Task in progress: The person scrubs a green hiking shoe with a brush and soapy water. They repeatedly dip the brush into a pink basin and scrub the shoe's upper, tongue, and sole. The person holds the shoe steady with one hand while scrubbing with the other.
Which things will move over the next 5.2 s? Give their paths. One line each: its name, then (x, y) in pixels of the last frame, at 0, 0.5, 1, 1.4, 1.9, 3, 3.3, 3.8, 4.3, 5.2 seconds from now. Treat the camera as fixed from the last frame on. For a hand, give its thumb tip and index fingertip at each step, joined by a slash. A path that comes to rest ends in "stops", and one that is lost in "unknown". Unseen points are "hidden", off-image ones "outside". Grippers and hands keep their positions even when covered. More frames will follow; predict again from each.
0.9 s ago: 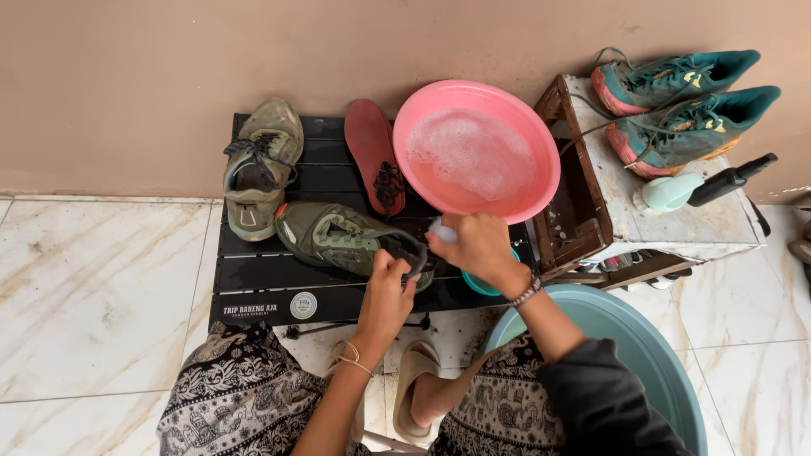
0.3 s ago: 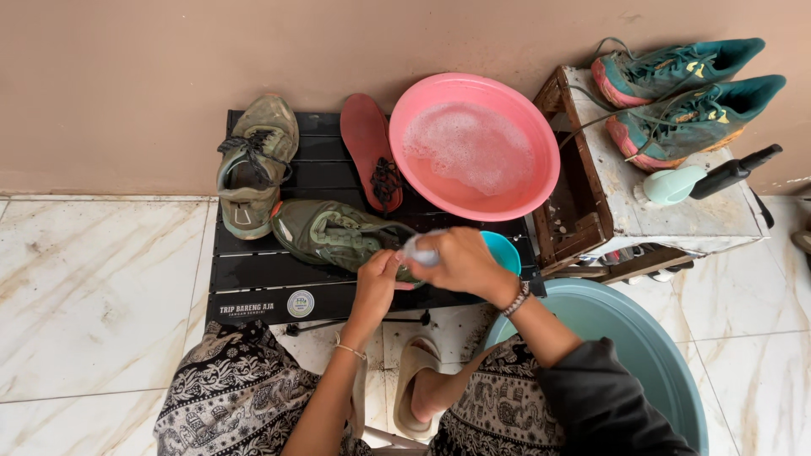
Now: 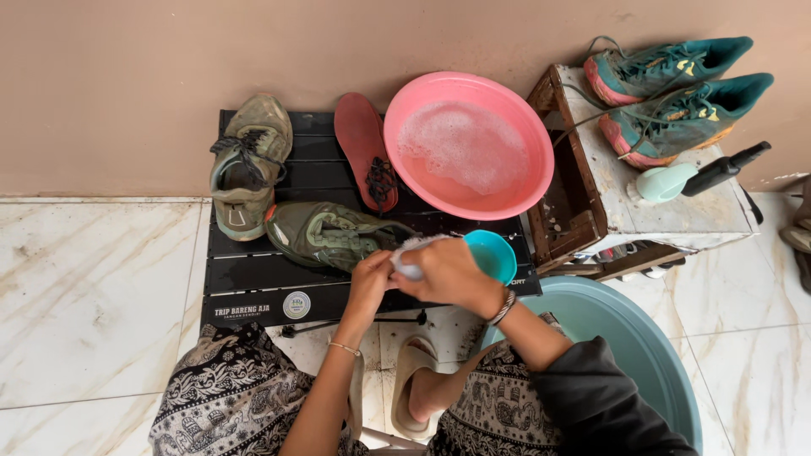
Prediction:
green hiking shoe without laces: (341, 238) (340, 239) (344, 240) (346, 242) (344, 241) (343, 222) (341, 218) stops
small white scrub brush: (412, 258) (417, 251) (428, 240) (464, 232) (476, 247) (408, 251) (417, 243) (474, 253) (476, 249) (414, 259)
left hand: (394, 255)/(405, 263) (397, 253)/(407, 264) (397, 254)/(404, 261) (401, 254)/(406, 266) (407, 248)/(409, 260) (373, 228)/(377, 227) (377, 226)/(378, 226) (385, 239)/(384, 259) (393, 246)/(381, 259) (374, 228)/(370, 247)
right hand: (394, 281)/(408, 275) (400, 275)/(411, 263) (417, 246)/(432, 245) (451, 238)/(465, 231) (466, 246)/(482, 246) (385, 264)/(406, 268) (397, 257)/(417, 257) (449, 238)/(468, 240) (460, 245)/(474, 243) (403, 287)/(412, 277)

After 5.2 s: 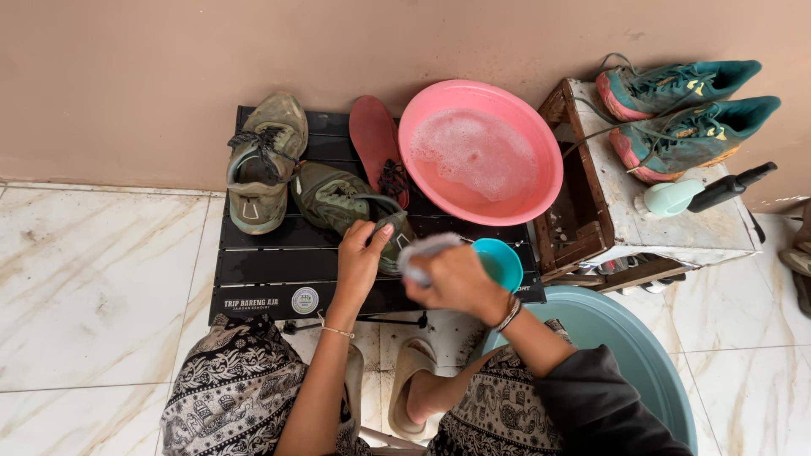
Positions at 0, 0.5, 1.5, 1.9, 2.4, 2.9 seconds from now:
small white scrub brush: (424, 258) (432, 254) (482, 268) (419, 253) (407, 269) (421, 254)
left hand: (386, 226)/(381, 245) (393, 226)/(386, 249) (400, 231)/(389, 250) (394, 225)/(376, 258) (382, 228)/(364, 257) (374, 225)/(359, 256)
right hand: (412, 285)/(422, 275) (410, 278)/(425, 270) (471, 267)/(482, 264) (406, 272)/(416, 261) (400, 294)/(411, 287) (410, 275)/(429, 269)

